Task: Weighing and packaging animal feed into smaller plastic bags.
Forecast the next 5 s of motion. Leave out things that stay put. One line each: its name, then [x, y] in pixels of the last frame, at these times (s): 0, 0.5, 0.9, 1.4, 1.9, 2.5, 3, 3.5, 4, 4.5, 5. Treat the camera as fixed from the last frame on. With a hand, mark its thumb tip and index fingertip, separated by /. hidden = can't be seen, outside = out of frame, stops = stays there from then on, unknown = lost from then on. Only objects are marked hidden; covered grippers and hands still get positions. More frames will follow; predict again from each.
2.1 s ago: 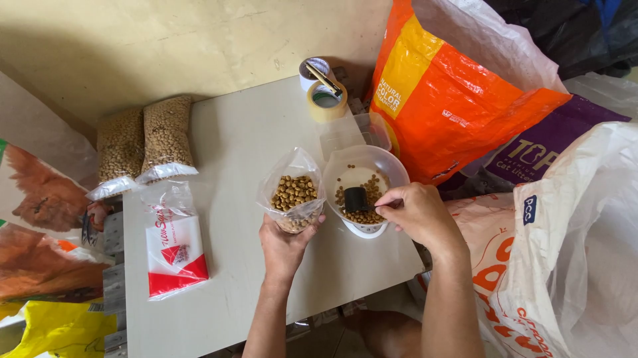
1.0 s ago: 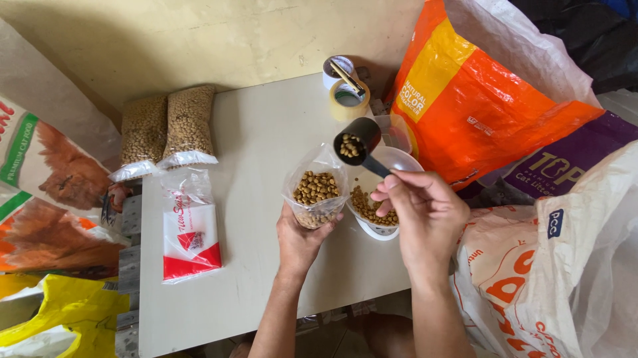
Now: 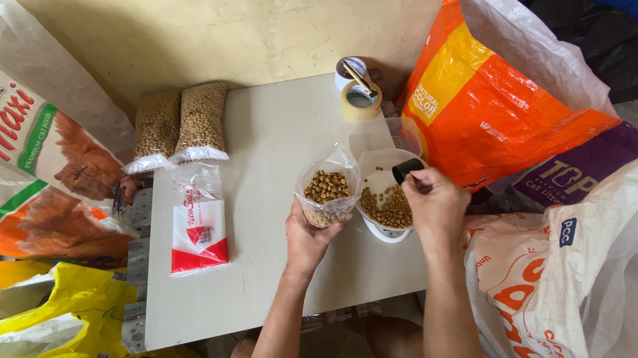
black measuring scoop: [408, 172] [373, 189] [395, 176] [411, 200] [389, 207] [390, 164] [379, 144] [346, 148] [392, 138] [403, 178] [388, 180]
right hand: [411, 177]/[411, 172] [381, 203]/[383, 198] [416, 190]/[414, 179] [434, 216]/[427, 210] [404, 214]/[402, 215] [417, 177]/[415, 174] [407, 179]/[407, 172] [368, 188]/[372, 181] [414, 180]/[419, 168] [410, 185]/[411, 182] [393, 197]/[395, 191]

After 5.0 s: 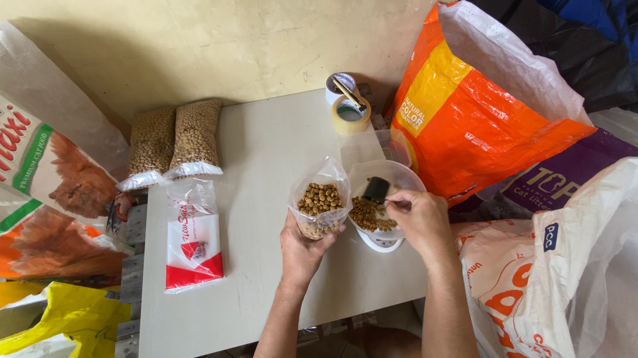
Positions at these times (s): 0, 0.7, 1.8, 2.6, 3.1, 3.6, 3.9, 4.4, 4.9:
black measuring scoop: [378, 191] [368, 204] [332, 163] [369, 183] [409, 194] [385, 217] [394, 189] [366, 201] [372, 210]
right hand: [383, 207]/[384, 201] [387, 211]/[387, 208] [358, 200]/[358, 195] [390, 197]/[388, 186] [424, 210]/[423, 204] [404, 224]/[402, 223] [406, 200]/[405, 197] [386, 215]/[383, 211] [388, 215]/[390, 213]

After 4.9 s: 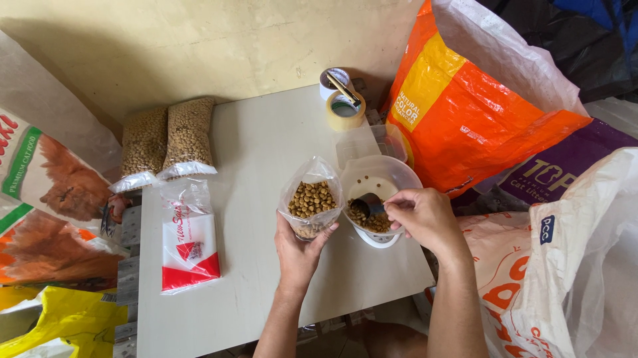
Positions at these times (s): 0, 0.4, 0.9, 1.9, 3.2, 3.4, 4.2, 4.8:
black measuring scoop: [367, 206] [369, 166] [348, 154] [382, 169] [361, 180] [373, 174] [383, 213] [367, 207]
right hand: [383, 210]/[385, 208] [397, 181]/[395, 174] [377, 192]/[377, 181] [397, 188]/[397, 180] [385, 193]/[380, 179] [395, 190]/[392, 181] [405, 223]/[404, 220] [390, 208]/[393, 207]

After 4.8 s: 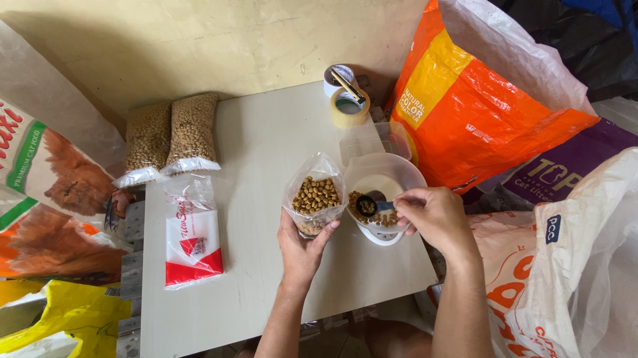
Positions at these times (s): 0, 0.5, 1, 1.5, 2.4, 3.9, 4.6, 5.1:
black measuring scoop: [372, 205] [378, 153] [317, 171] [377, 170] [382, 212] [328, 158] [317, 189] [383, 166]
right hand: [395, 206]/[397, 205] [413, 175]/[411, 165] [352, 205]/[346, 198] [400, 188]/[397, 178] [407, 221]/[405, 219] [360, 197]/[358, 188] [360, 203]/[358, 200] [412, 180]/[410, 173]

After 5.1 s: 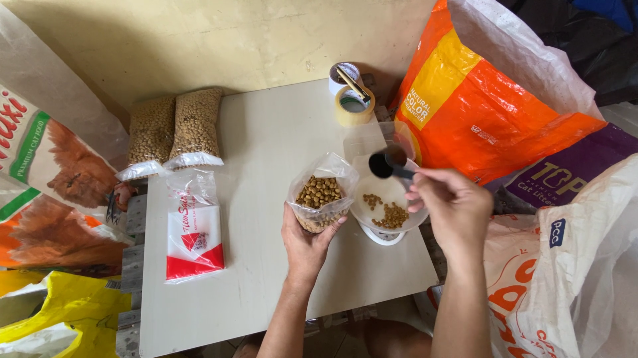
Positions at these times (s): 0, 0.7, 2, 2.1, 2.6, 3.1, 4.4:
black measuring scoop: [389, 164] [383, 188] [375, 193] [378, 181] [364, 150] [387, 153] [381, 212]
right hand: [418, 179]/[416, 172] [406, 201]/[404, 194] [405, 198]/[401, 194] [410, 190]/[407, 185] [392, 193]/[393, 178] [411, 180]/[409, 170] [403, 214]/[403, 215]

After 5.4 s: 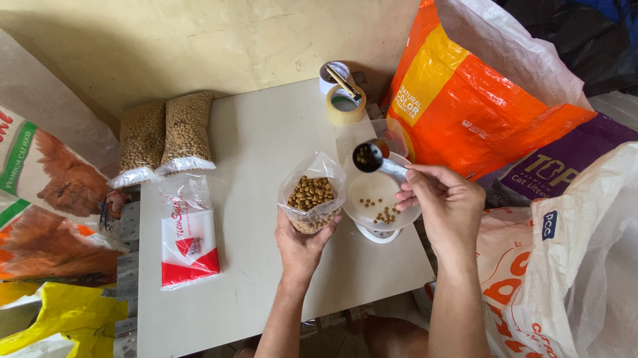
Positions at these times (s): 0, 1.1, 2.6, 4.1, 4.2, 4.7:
black measuring scoop: [374, 159] [369, 165] [379, 213] [371, 211] [370, 207] [367, 148]
right hand: [410, 175]/[408, 166] [399, 183]/[395, 175] [403, 212]/[401, 211] [398, 209]/[397, 207] [401, 205]/[400, 203] [406, 183]/[405, 172]

